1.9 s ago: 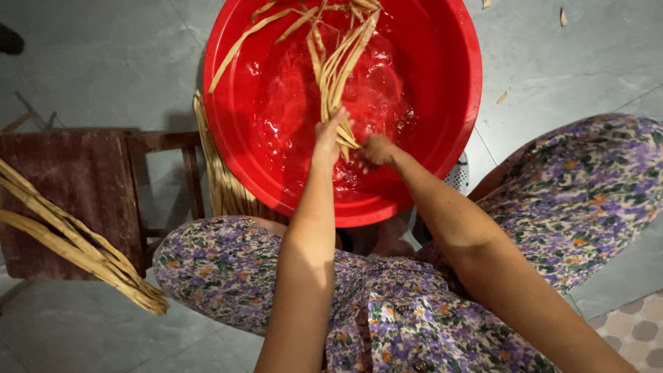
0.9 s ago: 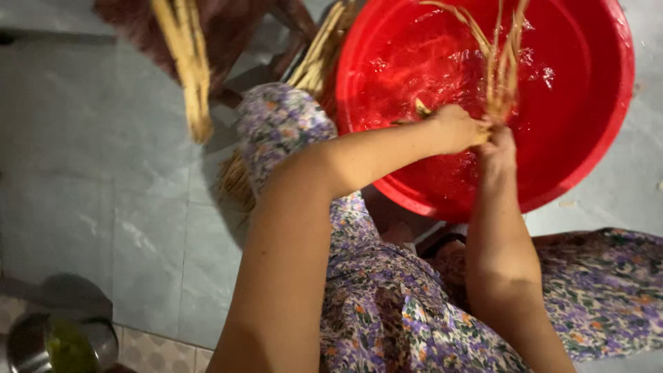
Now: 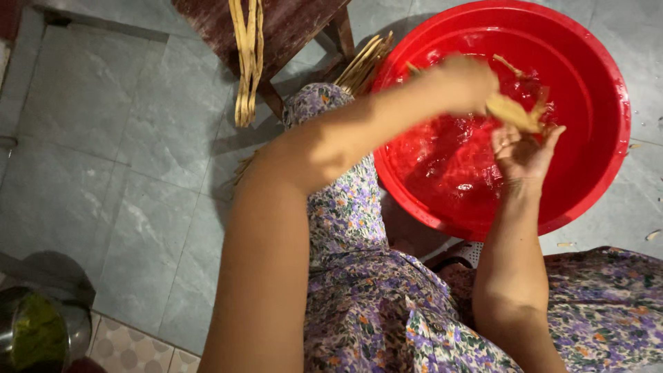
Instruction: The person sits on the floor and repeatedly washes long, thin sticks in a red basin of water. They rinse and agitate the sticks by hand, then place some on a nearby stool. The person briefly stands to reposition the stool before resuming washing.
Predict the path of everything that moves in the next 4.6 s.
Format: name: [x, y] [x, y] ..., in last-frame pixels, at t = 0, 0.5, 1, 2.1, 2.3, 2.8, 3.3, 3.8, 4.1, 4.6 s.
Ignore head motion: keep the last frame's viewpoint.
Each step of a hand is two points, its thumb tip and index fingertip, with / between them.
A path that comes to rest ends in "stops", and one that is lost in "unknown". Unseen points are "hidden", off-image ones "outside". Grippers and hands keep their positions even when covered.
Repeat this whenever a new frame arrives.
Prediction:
bundle of long tan stalks: [506, 108] [372, 51] outside outside stops
bundle of long tan stalks: hidden hidden hidden hidden hidden [349, 79] [364, 17] [423, 58] [514, 83] [465, 114]
right hand: [564, 125]/[528, 111] [502, 133]/[490, 129] [490, 139]/[482, 133] [453, 164]/[449, 162] [451, 162]/[446, 158] [447, 156]/[442, 155] [454, 140]/[449, 142] [488, 142]/[562, 81] [488, 128]/[494, 126] [433, 169]/[432, 169]

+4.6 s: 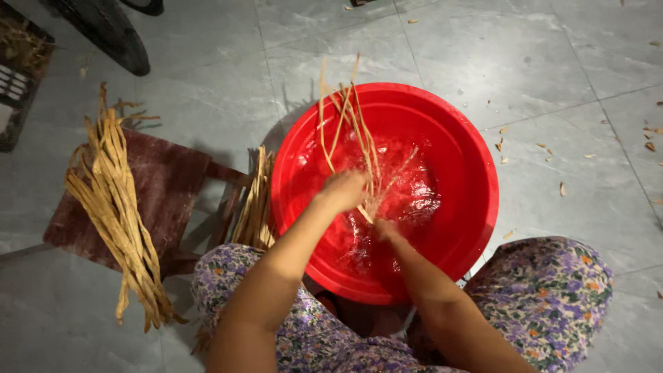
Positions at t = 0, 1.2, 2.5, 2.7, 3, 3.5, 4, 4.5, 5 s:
bundle of long tan stalks: [368, 171] [402, 171] [359, 179] [368, 185] [391, 215] [360, 163] [356, 199] [361, 187] [370, 183]
left hand: [364, 192]/[371, 185] [390, 211]/[382, 213] [311, 205]/[315, 203] [341, 224]/[343, 213] [369, 237]/[370, 229] [324, 217]/[331, 205] [321, 224]/[333, 215] [348, 229]/[356, 223] [368, 241]/[361, 230]
right hand: [372, 224]/[372, 222] [390, 167]/[381, 170] [439, 179]/[421, 178] [374, 181]/[356, 184] [398, 183]/[394, 183] [398, 184]/[372, 195] [433, 185]/[423, 180] [375, 185]/[355, 188] [367, 190]/[363, 192]

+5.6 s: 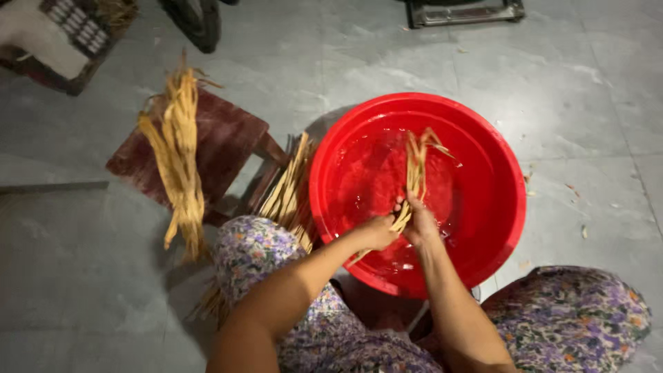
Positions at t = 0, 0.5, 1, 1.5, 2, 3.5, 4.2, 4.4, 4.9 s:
bundle of long tan stalks: [414, 181] [391, 157] [388, 175] [406, 191] [398, 196] [405, 223] [385, 186] [399, 213] [374, 146]
left hand: [397, 231]/[398, 221] [380, 198]/[380, 200] [381, 226]/[376, 227] [417, 239]/[411, 243] [356, 205]/[359, 203] [381, 238]/[375, 243] [375, 223]/[369, 230] [375, 233]/[369, 238] [310, 172]/[310, 182]
right hand: [411, 186]/[400, 185] [450, 198]/[444, 201] [395, 223]/[391, 207] [391, 210]/[384, 213] [468, 192]/[449, 185] [420, 197]/[420, 192] [373, 188]/[370, 186] [407, 196]/[402, 192] [442, 191]/[418, 188]

